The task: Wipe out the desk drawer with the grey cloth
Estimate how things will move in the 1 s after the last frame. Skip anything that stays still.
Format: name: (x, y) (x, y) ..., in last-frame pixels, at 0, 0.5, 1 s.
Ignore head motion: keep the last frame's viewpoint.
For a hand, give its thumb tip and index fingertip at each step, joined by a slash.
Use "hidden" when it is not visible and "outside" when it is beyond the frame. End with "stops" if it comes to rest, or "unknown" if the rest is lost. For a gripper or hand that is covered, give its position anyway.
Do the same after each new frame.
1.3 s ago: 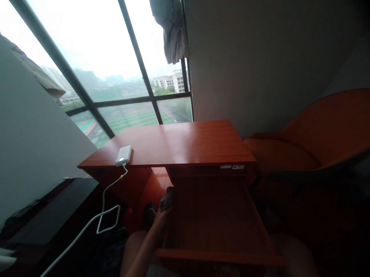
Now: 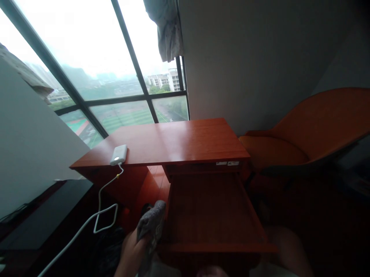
grey cloth: (151, 225) (235, 230) (298, 223)
left hand: (146, 233)/(149, 230) (239, 255)/(235, 229) (161, 233)/(160, 223)

